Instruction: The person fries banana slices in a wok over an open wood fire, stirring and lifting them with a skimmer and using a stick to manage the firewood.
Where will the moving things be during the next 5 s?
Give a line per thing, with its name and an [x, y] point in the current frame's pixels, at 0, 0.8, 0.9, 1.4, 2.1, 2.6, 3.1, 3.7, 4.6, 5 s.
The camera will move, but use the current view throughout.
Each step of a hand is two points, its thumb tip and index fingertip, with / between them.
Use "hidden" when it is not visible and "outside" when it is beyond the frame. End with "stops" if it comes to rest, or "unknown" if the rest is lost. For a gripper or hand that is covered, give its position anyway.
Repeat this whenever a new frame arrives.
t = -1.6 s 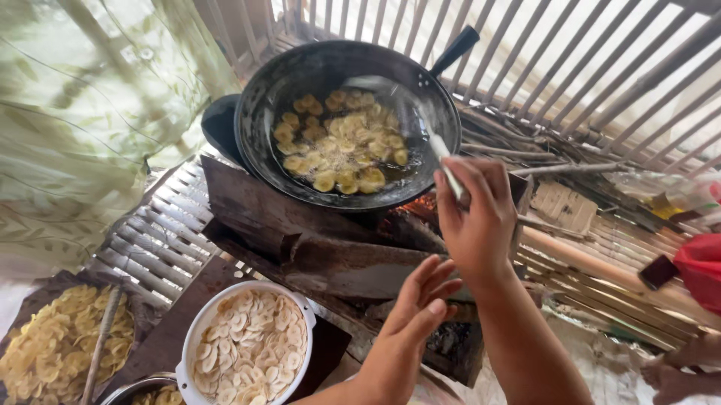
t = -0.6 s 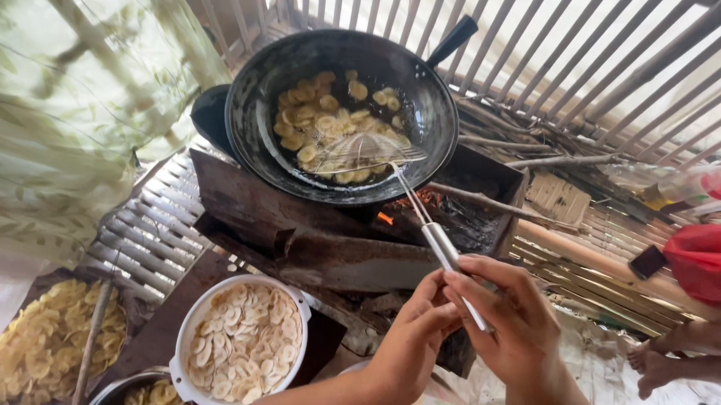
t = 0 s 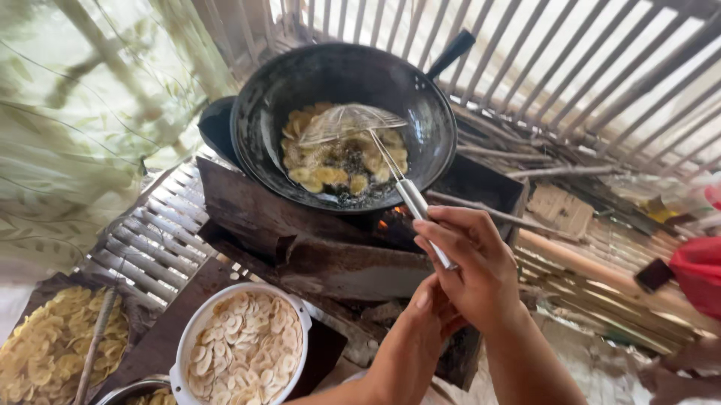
wire skimmer with metal handle: [377, 143] [398, 165] [401, 169] [405, 117] [370, 142] [419, 129] [374, 93] [383, 142] [439, 99] [380, 80]
left hand: [421, 290]/[459, 264] [431, 309]/[448, 273] [433, 308]/[448, 269] [411, 262]/[414, 223] [442, 294]/[448, 252] [450, 326]/[455, 270] [394, 243]/[389, 205] [429, 286]/[438, 252] [436, 285]/[435, 242] [419, 278]/[419, 236]
right hand: [414, 235]/[416, 216] [458, 277]/[459, 256] [466, 282]/[463, 260] [433, 169]/[440, 160] [414, 226]/[406, 204] [449, 199]/[456, 186] [400, 147]/[404, 135] [428, 243]/[431, 223] [467, 159]/[477, 148] [403, 127]/[409, 114]

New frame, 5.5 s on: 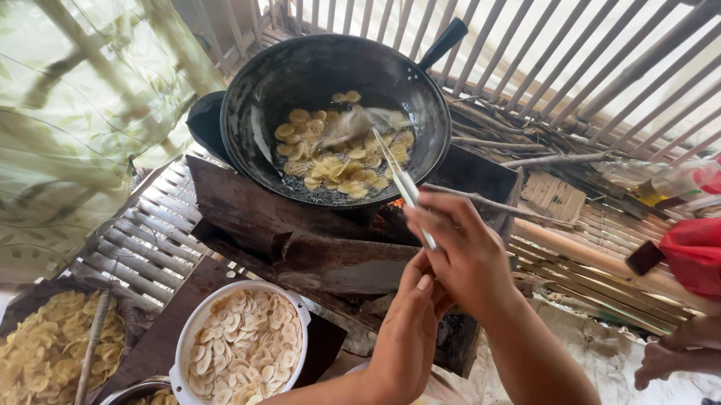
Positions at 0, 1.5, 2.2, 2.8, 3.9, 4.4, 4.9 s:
wire skimmer with metal handle: [381, 143] [390, 141] [405, 117] [382, 137] [380, 109] [393, 169] [385, 160]
left hand: [425, 280]/[444, 246] [434, 287]/[457, 253] [421, 289]/[428, 251] [481, 327]/[498, 338] [366, 263]/[378, 227] [393, 284]/[401, 243] [431, 297]/[441, 261]
right hand: [412, 232]/[407, 209] [429, 237]/[434, 218] [431, 169]/[438, 156] [414, 251]/[421, 233] [408, 174]/[415, 159] [427, 275]/[432, 255] [429, 253]/[431, 234]

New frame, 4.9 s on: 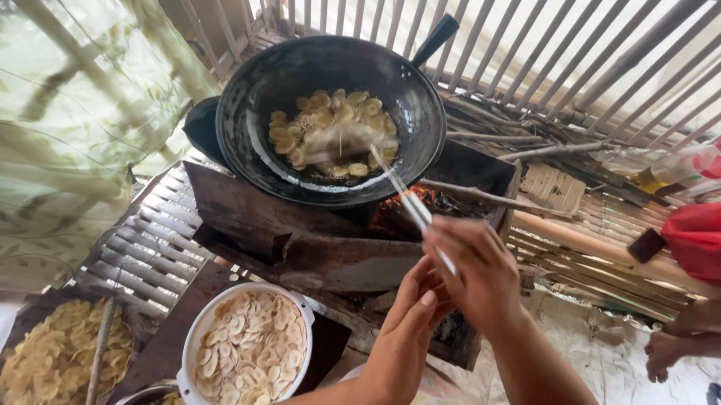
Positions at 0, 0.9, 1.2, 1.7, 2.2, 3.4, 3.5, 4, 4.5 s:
wire skimmer with metal handle: [379, 161] [388, 150] [401, 149] [409, 75] [333, 106] [384, 131] [378, 130] [370, 174] [384, 162]
left hand: [430, 294]/[439, 258] [386, 268]/[390, 232] [413, 279]/[419, 242] [419, 282]/[418, 239] [388, 282]/[386, 242] [402, 287]/[403, 245] [388, 280]/[391, 240] [400, 292]/[408, 254] [433, 293]/[446, 256]
right hand: [426, 251]/[427, 231] [435, 253]/[440, 234] [442, 244]/[448, 226] [432, 132]/[443, 119] [363, 156]/[366, 142] [416, 197]/[421, 185] [415, 195]/[420, 182] [425, 278]/[425, 259] [436, 256]/[435, 236]

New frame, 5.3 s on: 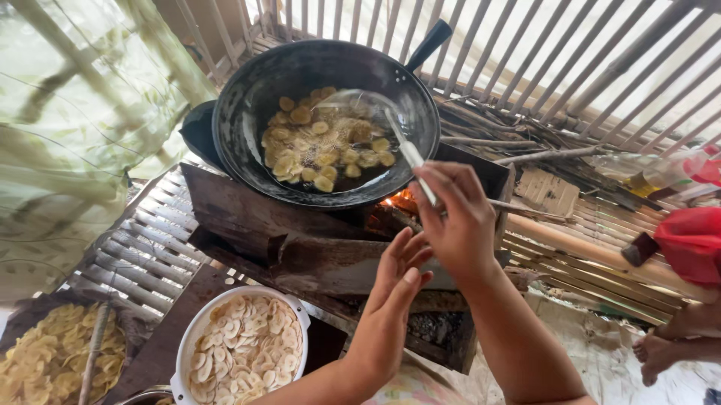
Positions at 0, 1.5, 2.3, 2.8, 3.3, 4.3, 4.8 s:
wire skimmer with metal handle: [392, 125] [317, 133] [382, 135] [365, 101] [337, 178] stops
long thin firewood stick: [507, 207] [507, 207] [507, 207] [507, 207] [507, 207] [507, 207] [498, 186]
left hand: [412, 269]/[412, 230] [387, 275]/[397, 238] [422, 280]/[439, 244] [367, 263]/[375, 217] [360, 261]/[377, 240] [360, 274]/[372, 253] [360, 272]/[376, 253]
right hand: [415, 185]/[422, 169] [380, 199]/[365, 189] [424, 226]/[430, 208] [402, 168]/[406, 149] [436, 307]/[428, 268] [450, 230]/[459, 224] [448, 209]/[450, 204]

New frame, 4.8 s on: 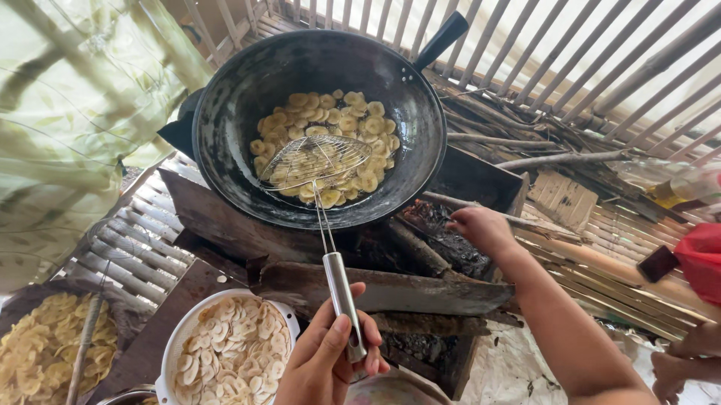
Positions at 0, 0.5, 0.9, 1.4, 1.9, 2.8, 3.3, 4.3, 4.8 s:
wire skimmer with metal handle: [321, 208] [325, 207] [332, 206] [332, 205] [340, 209] [400, 135] [308, 118] [395, 142] [328, 117]
long thin firewood stick: [505, 218] [493, 222] [487, 225] [473, 276] stops
left hand: [340, 313]/[361, 288] [343, 313]/[362, 288] [348, 315]/[367, 286] [354, 312]/[370, 288] [364, 320]/[379, 282] [437, 354]/[449, 306] [359, 299]/[374, 262] [388, 316]/[415, 279] [358, 321]/[371, 270]
right hand: [452, 228]/[454, 222] [487, 222]/[486, 211] [476, 225]/[473, 214] [541, 262]/[540, 256] [390, 318]/[367, 292] [442, 200]/[445, 187] [337, 163]/[325, 143] [423, 235]/[421, 215] [364, 168]/[363, 149]

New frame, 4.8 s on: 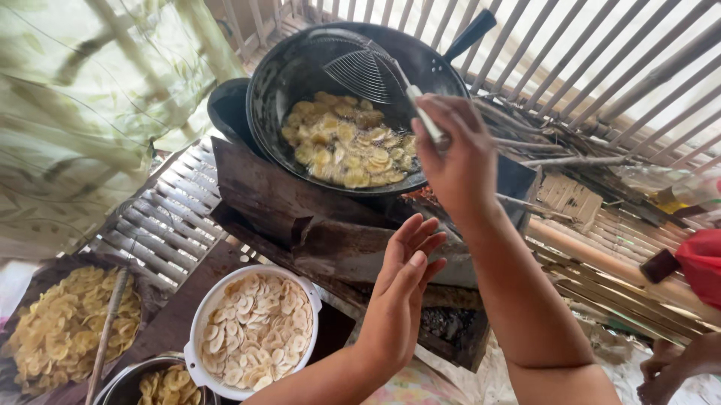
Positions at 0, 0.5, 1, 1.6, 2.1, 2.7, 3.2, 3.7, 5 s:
wire skimmer with metal handle: [394, 72] [407, 141] [449, 124] [436, 75] [416, 128] [475, 63] [400, 105] [438, 145] [410, 144]
left hand: [417, 254]/[422, 217] [449, 278]/[463, 245] [459, 273]/[475, 245] [467, 257]/[461, 216] [443, 261]/[456, 230] [453, 261]/[453, 212] [448, 260]/[441, 218] [451, 269]/[457, 239] [436, 271]/[471, 226]
right hand: [422, 122]/[425, 102] [441, 235]/[436, 212] [466, 210]/[467, 189] [444, 117]/[452, 98] [443, 223]/[437, 197] [480, 140]/[492, 122] [421, 173]/[420, 151] [470, 248]/[471, 223] [441, 240]/[434, 215]

